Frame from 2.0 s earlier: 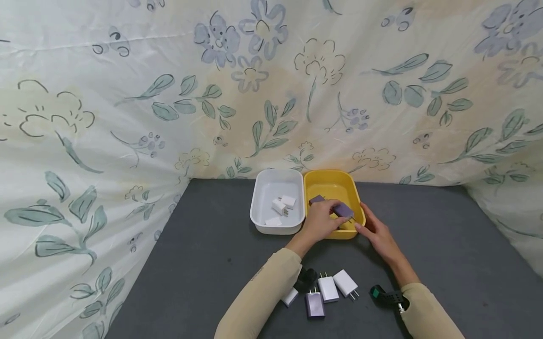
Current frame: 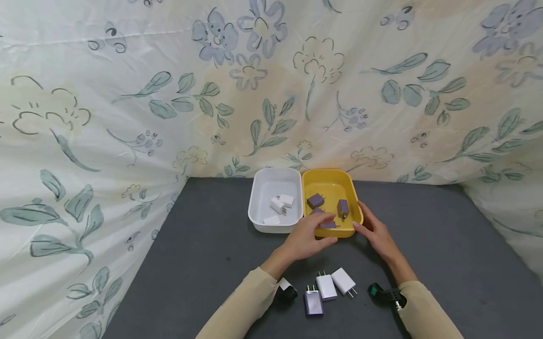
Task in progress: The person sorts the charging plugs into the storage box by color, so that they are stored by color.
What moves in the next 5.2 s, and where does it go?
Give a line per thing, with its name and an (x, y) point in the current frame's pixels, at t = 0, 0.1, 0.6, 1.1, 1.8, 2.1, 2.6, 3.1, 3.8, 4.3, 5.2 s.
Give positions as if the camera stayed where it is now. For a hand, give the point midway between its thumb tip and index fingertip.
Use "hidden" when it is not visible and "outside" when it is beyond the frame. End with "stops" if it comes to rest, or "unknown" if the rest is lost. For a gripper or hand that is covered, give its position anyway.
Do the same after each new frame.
white charging plug: (326, 287) (326, 287) (326, 287) (326, 287) (326, 287) (327, 287) (326, 283) (319, 268) (310, 250) (303, 239) (280, 213)
left hand: (339, 229) (338, 230) (332, 237) (335, 262) (343, 287) (342, 286) (339, 277) (328, 259) (316, 243) (308, 230) (286, 206)

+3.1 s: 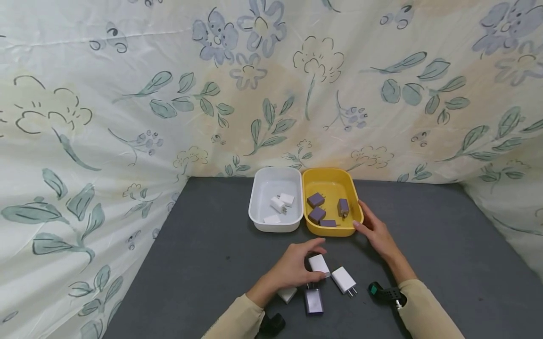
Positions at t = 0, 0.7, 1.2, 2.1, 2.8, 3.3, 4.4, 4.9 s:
white charging plug: (319, 266) (310, 249) (303, 237) (280, 211) (270, 202) (266, 206) stops
left hand: (328, 258) (316, 242) (308, 229) (286, 205) (276, 196) (272, 193) (282, 214) (290, 237)

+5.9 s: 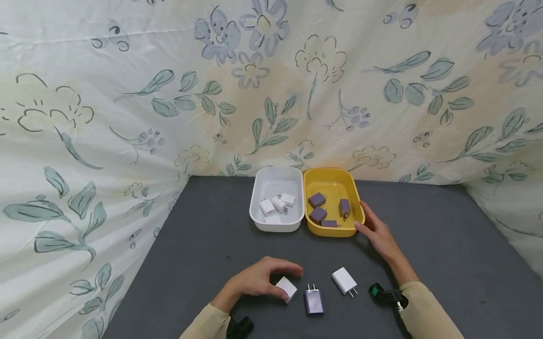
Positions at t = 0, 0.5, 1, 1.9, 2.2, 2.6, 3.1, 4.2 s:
white charging plug: (286, 288) (286, 289) (283, 269) (283, 256) (282, 242) (282, 231) (283, 219) (289, 205)
left hand: (298, 285) (296, 289) (292, 270) (289, 257) (286, 242) (288, 232) (290, 220) (296, 205)

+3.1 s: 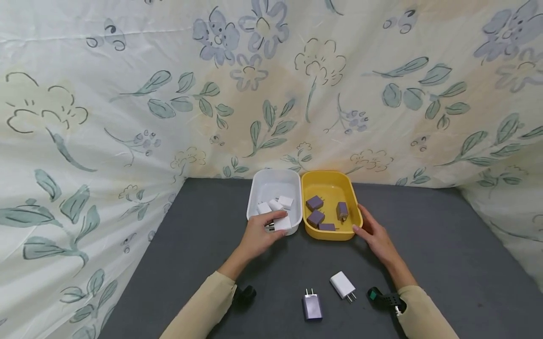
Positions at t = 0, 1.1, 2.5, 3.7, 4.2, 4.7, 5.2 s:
white charging plug: (282, 222) (287, 208) (285, 216) stops
purple charging plug: (312, 307) (312, 307) (312, 307) (312, 307) (312, 307) (314, 306) (319, 297)
left hand: (289, 224) (294, 208) (298, 220) (310, 278) (315, 296) (320, 306) (324, 299)

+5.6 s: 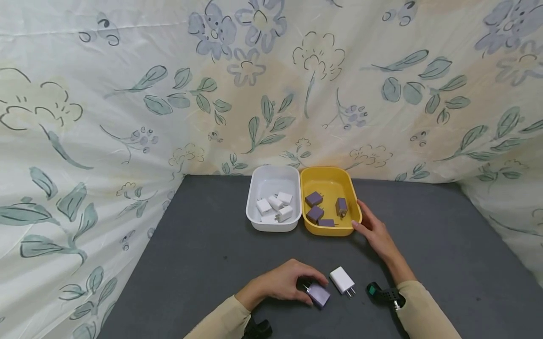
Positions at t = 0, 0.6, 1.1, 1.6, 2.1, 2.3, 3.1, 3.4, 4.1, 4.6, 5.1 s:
purple charging plug: (318, 294) (318, 279) (317, 271) (322, 245) (324, 225) (324, 222) (331, 209) (332, 204) (336, 206) (332, 212) (332, 212)
left hand: (323, 297) (321, 281) (321, 271) (325, 246) (327, 224) (327, 221) (334, 207) (334, 201) stops

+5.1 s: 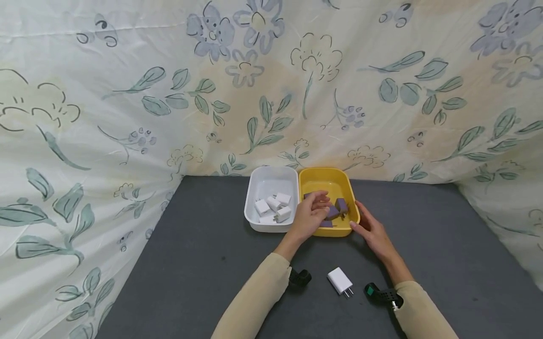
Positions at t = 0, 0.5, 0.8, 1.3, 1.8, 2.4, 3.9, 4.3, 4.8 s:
white charging plug: (339, 280) (339, 280) (339, 280) (339, 280) (340, 280) (340, 280) (323, 241) (308, 223) (286, 208)
left hand: (332, 201) (344, 223) (351, 238) (349, 264) (346, 278) (347, 282) (328, 240) (312, 222) (290, 207)

